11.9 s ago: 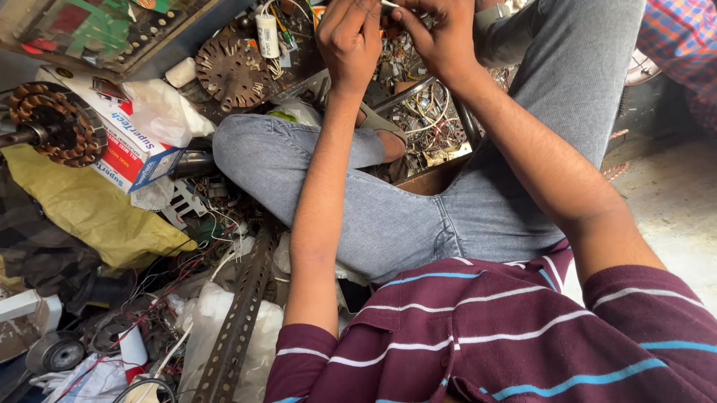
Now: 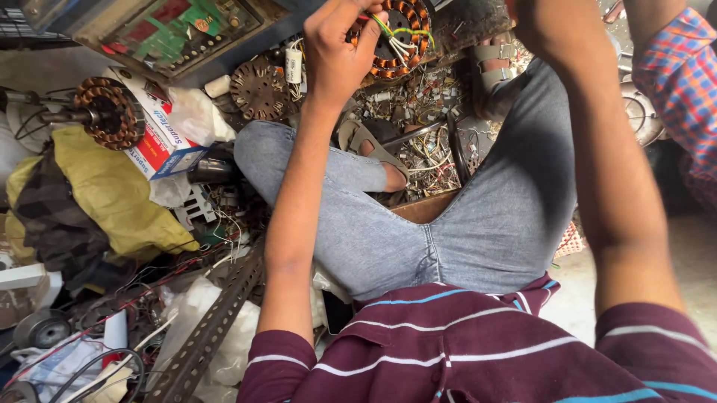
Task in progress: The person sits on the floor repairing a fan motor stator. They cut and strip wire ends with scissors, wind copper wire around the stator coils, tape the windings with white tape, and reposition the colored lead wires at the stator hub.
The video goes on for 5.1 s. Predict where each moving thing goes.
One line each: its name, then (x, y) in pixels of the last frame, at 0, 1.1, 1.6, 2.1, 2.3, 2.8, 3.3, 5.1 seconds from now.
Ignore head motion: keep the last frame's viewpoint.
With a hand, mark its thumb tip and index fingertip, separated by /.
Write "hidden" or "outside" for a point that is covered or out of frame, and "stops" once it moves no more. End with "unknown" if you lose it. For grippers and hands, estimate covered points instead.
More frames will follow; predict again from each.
colored lead wires: (387, 28) (382, 46) (370, 53) (370, 59) (372, 62) (364, 72) (356, 75) hidden
left hand: (384, 14)/outside (373, 78)/(370, 69) (367, 80)/(352, 64) (368, 88)/(347, 71) (377, 91)/(360, 72) (368, 87)/(335, 75) (367, 87)/(340, 85) unknown

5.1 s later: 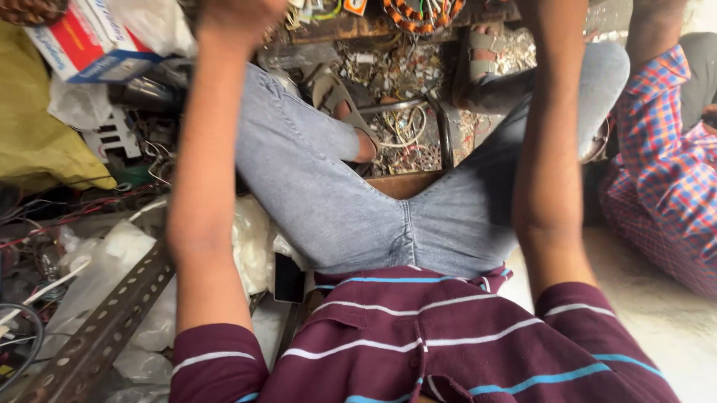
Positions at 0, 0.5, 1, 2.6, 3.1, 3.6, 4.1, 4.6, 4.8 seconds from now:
white thread spool: hidden hidden hidden hidden hidden (431, 150) (345, 177) (312, 171) (314, 161)
fan stator with orange copper coils: (423, 9) (411, 11) outside (413, 15) (413, 15) (413, 15) hidden hidden hidden

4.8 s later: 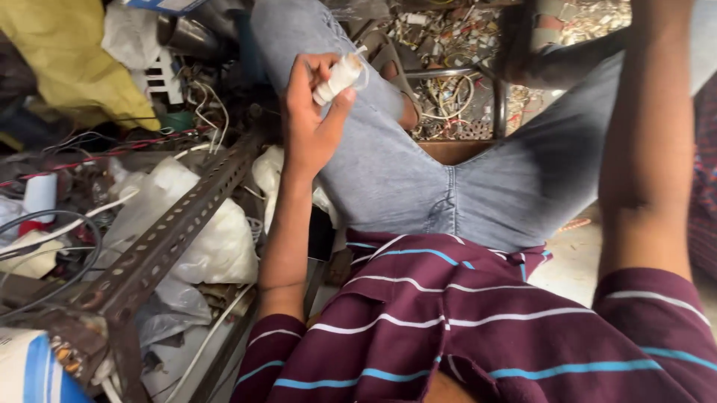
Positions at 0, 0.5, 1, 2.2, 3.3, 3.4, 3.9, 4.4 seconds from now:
orange-handled scissors: hidden (495, 42) (461, 87) (349, 171) (397, 172) (403, 168) (494, 65) outside
white thread spool: (338, 78) (342, 68) (306, 89) (296, 121) (314, 138) (317, 142) (276, 81) hidden
left hand: (350, 93)/(330, 78) (332, 79)/(339, 34) (338, 90)/(322, 77) (292, 122)/(304, 99) (342, 131)/(327, 124) (344, 135)/(329, 129) (300, 91)/(273, 68) outside

